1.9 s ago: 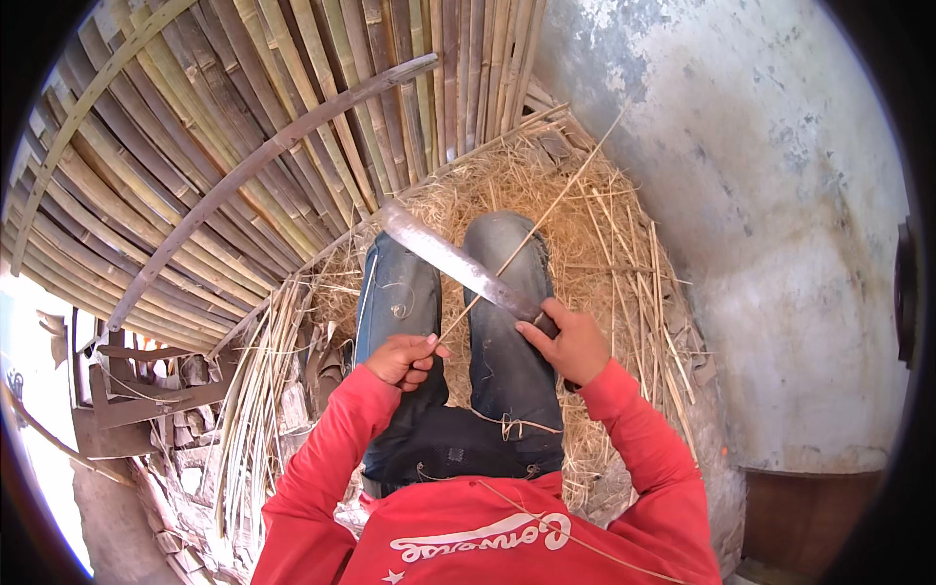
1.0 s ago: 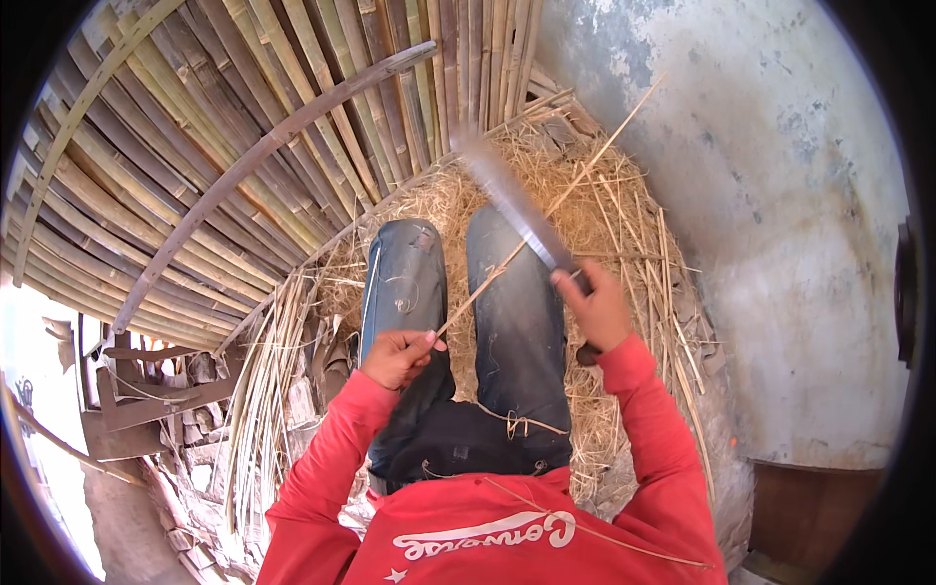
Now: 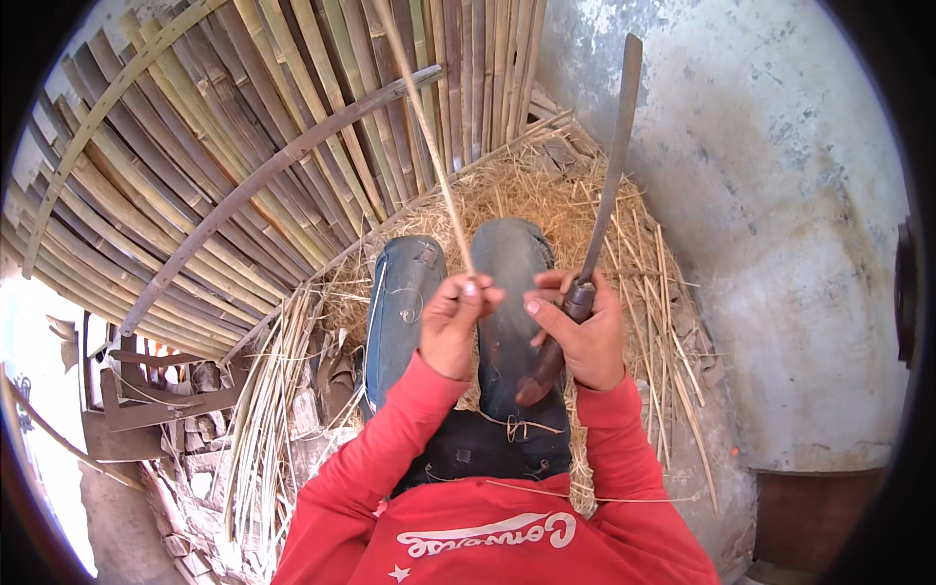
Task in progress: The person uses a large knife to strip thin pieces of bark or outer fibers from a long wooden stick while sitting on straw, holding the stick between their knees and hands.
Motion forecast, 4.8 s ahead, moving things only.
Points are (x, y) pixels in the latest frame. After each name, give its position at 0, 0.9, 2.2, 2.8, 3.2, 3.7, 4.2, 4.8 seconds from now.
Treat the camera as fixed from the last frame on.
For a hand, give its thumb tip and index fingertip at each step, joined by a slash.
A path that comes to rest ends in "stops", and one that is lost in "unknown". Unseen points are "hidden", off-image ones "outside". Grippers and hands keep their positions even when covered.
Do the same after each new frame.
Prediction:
large knife with curved wooden handle: (600, 227) (595, 234) (490, 291) (481, 290) (484, 288) (500, 277) (588, 197) (491, 260)
long thin bamboo strip: (424, 129) (377, 314) (520, 259) (451, 336) (468, 326) (485, 327) (454, 344) (445, 349)
left hand: (464, 283)/(480, 282) (404, 317)/(396, 308) (472, 325)/(472, 325) (398, 395)/(400, 387) (418, 387)/(419, 379) (437, 379)/(439, 369) (405, 391)/(405, 381) (385, 404)/(388, 393)
right hand: (531, 298)/(550, 279) (577, 322)/(589, 300) (523, 335)/(553, 327) (520, 328)/(551, 321) (522, 332)/(551, 319) (547, 311)/(567, 309) (591, 250)/(602, 261) (558, 284)/(579, 279)

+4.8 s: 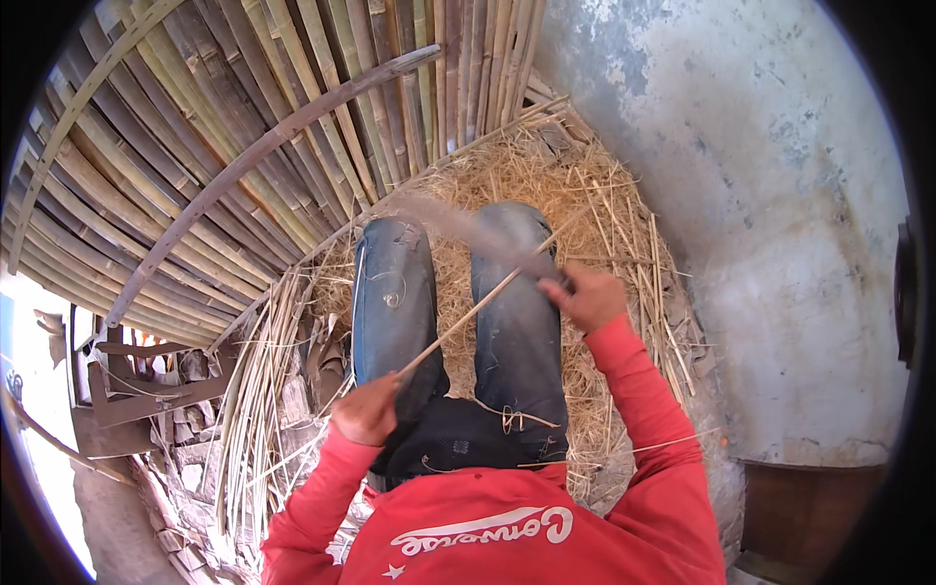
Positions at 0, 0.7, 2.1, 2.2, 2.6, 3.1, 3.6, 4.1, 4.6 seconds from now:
large knife with curved wooden handle: (494, 244) (619, 75) (392, 136) (385, 156) (410, 143) (426, 128) (599, 72) (553, 69) (524, 66)
long thin bamboo strip: (446, 335) (522, 202) (425, 165) (431, 160) (442, 170) (439, 184) (422, 176) (458, 190) (432, 183)
left hand: (382, 390)/(386, 379) (413, 321)/(413, 313) (417, 174)/(428, 166) (420, 179)/(432, 171) (424, 194)/(436, 182) (421, 205)/(433, 195) (401, 205)/(415, 187) (431, 220)/(450, 208) (416, 196)/(436, 191)
right hand: (563, 271)/(583, 267) (580, 129)/(600, 126) (447, 164)/(476, 162) (447, 175)/(475, 172) (458, 158)/(481, 168) (474, 158)/(496, 166) (583, 84)/(581, 108) (509, 120)/(532, 117) (522, 113)/(525, 124)

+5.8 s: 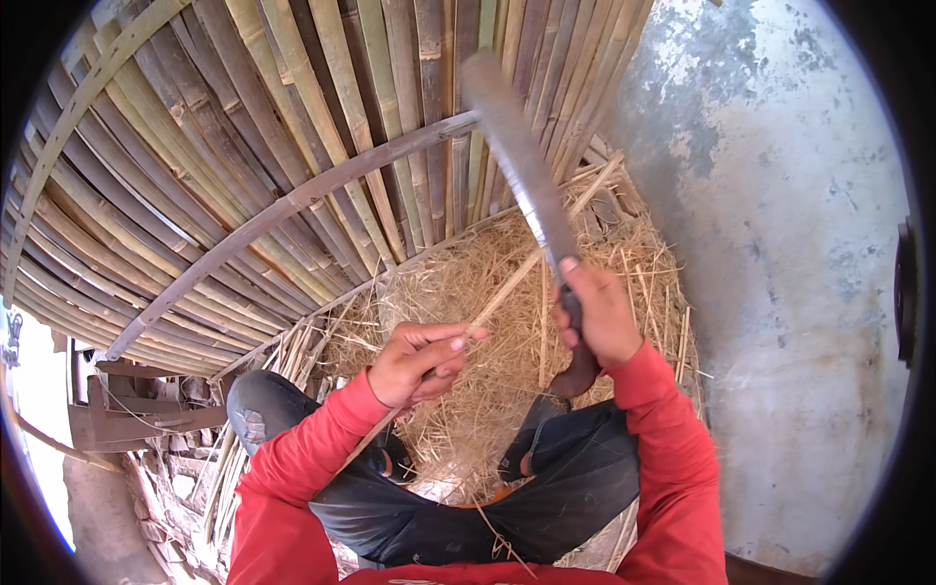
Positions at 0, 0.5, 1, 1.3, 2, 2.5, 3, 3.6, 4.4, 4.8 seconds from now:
large knife with curved wooden handle: (544, 212) (541, 219) (573, 210) (566, 206) (545, 214) (592, 214) (684, 196) (585, 204) (544, 219) (533, 225)
long thin bamboo strip: (484, 314) (490, 317) (498, 322) (494, 320) (491, 317) (503, 334) (543, 327) (527, 294) (529, 295) (521, 300)
left hand: (458, 344)/(485, 331) (464, 345)/(489, 332) (475, 343)/(500, 330) (478, 337)/(501, 326) (476, 332)/(500, 322) (483, 356)/(504, 344) (467, 400)/(501, 376) (464, 363)/(494, 335) (474, 354)/(505, 332) (470, 354)/(501, 341)
right hand: (577, 252)/(565, 286) (561, 264)/(553, 298) (574, 255)/(561, 290) (564, 260)/(552, 295) (551, 267)/(540, 300) (565, 261)/(565, 273) (664, 222)/(649, 231) (601, 249)/(581, 288) (575, 265)/(558, 307) (562, 273)/(550, 308)

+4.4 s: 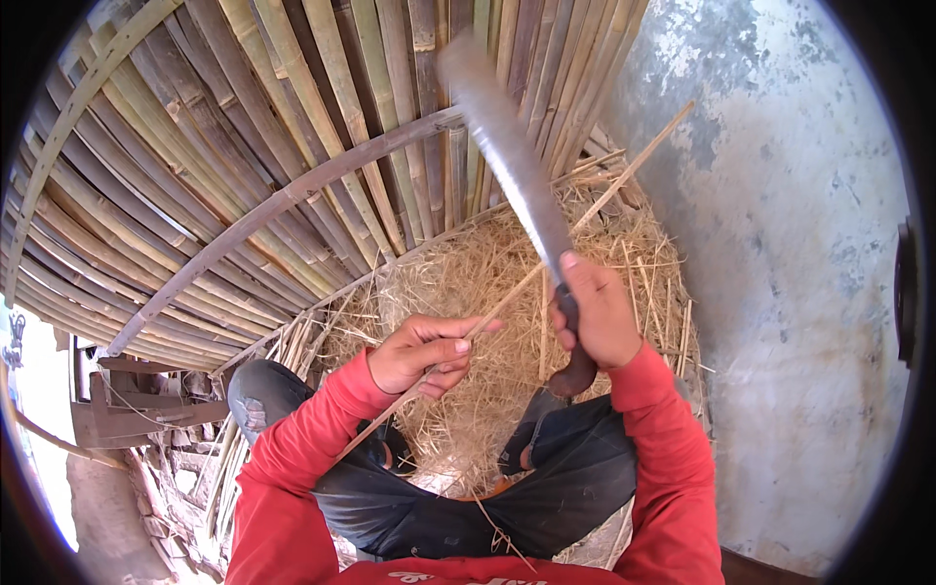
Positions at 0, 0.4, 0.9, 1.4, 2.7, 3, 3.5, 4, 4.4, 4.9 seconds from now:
large knife with curved wooden handle: (535, 208) (525, 215) (609, 196) (549, 233) (510, 267) (501, 269) (517, 276) (683, 194) (658, 324) (648, 348)
long thin bamboo strip: (522, 285) (514, 290) (442, 193) hidden hidden hidden hidden hidden hidden hidden
left hand: (467, 345)/(499, 322) (463, 345)/(495, 332) (405, 268)/(422, 232) (735, 311)/(735, 302) (287, 421)/(281, 419) (276, 383)/(274, 380) (288, 400)/(275, 383) (282, 386)/(268, 370) (271, 390)/(258, 375) (269, 393)/(257, 381)
right hand: (567, 254)/(552, 297) (555, 262)/(543, 298) (611, 222)/(580, 248) (541, 256)/(531, 276) (514, 278)/(507, 303) (508, 276)/(499, 303) (523, 281)/(513, 309) (663, 229)/(667, 229) (642, 354)/(648, 357) (643, 375)/(646, 377)

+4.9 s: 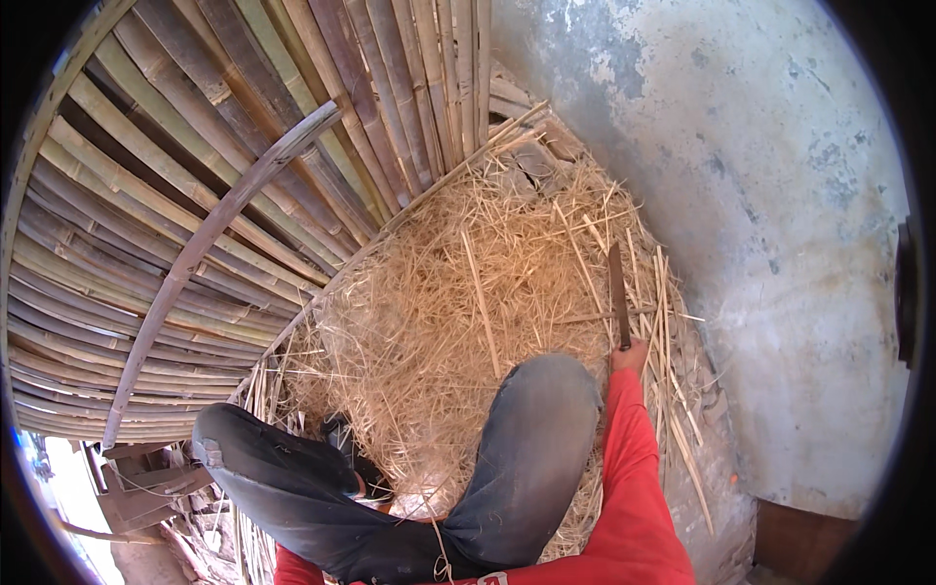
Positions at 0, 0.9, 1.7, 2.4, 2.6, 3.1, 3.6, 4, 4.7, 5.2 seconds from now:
large knife with curved wooden handle: (620, 310) (629, 303) (684, 275) (636, 275) (613, 255) (623, 297) (642, 291) (712, 282) (620, 279) (589, 292)
thicker split bamboo stick: (611, 271) (611, 271) (651, 234) (578, 230) (566, 238) (553, 236) (569, 242) (524, 292) (351, 282) (180, 390)
left hand: (250, 445)/(238, 436) (249, 453)/(239, 445) (205, 432)/(199, 422) (556, 275)/(545, 249) (580, 267)/(581, 244) (568, 263)/(568, 238) (571, 276)/(587, 235) (523, 273)/(523, 268) (259, 245)/(269, 233) (62, 389)/(69, 364)
right hand: (621, 342)/(625, 343) (632, 334)/(637, 332) (676, 314)/(682, 313) (627, 324)/(637, 319) (617, 319)/(626, 316) (592, 346)/(608, 348) (606, 342)/(617, 345) (684, 317)/(687, 323) (622, 318)/(626, 315) (593, 332)/(598, 328)

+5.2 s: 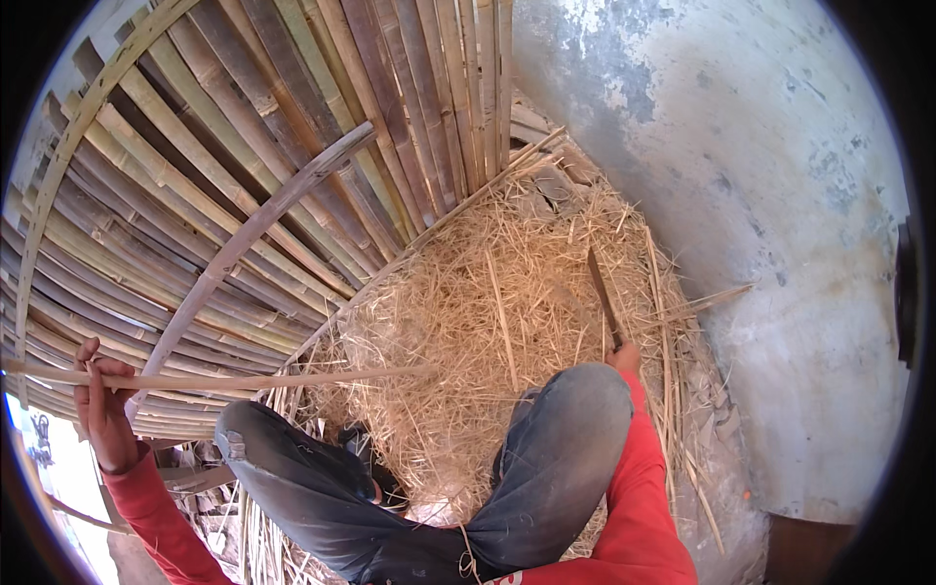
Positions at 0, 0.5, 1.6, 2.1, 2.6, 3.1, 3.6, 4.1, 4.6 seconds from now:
large knife with curved wooden handle: (607, 310) (767, 135) (528, 150) (326, 314) (479, 239) (505, 260) (480, 276) (483, 298) (407, 368)
thicker split bamboo stick: (205, 383) (162, 368) (94, 414) (112, 456) (62, 396) (132, 223) (196, 197) (250, 162) (228, 187)
bamboo scrap with tangled fibers: hidden (738, 231) (414, 166) hidden hidden hidden hidden hidden hidden
left hand: (87, 362)/(97, 341) (90, 337)/(103, 305) (15, 319)/(109, 229) unknown
right hand: (610, 349)/(615, 346) (741, 190)/(748, 196) (490, 86)/(482, 88) (290, 340)/(297, 336) (475, 282)/(477, 269) (536, 303)/(534, 284) (477, 350)/(473, 293) (469, 396)/(499, 301) (413, 434)/(433, 377)

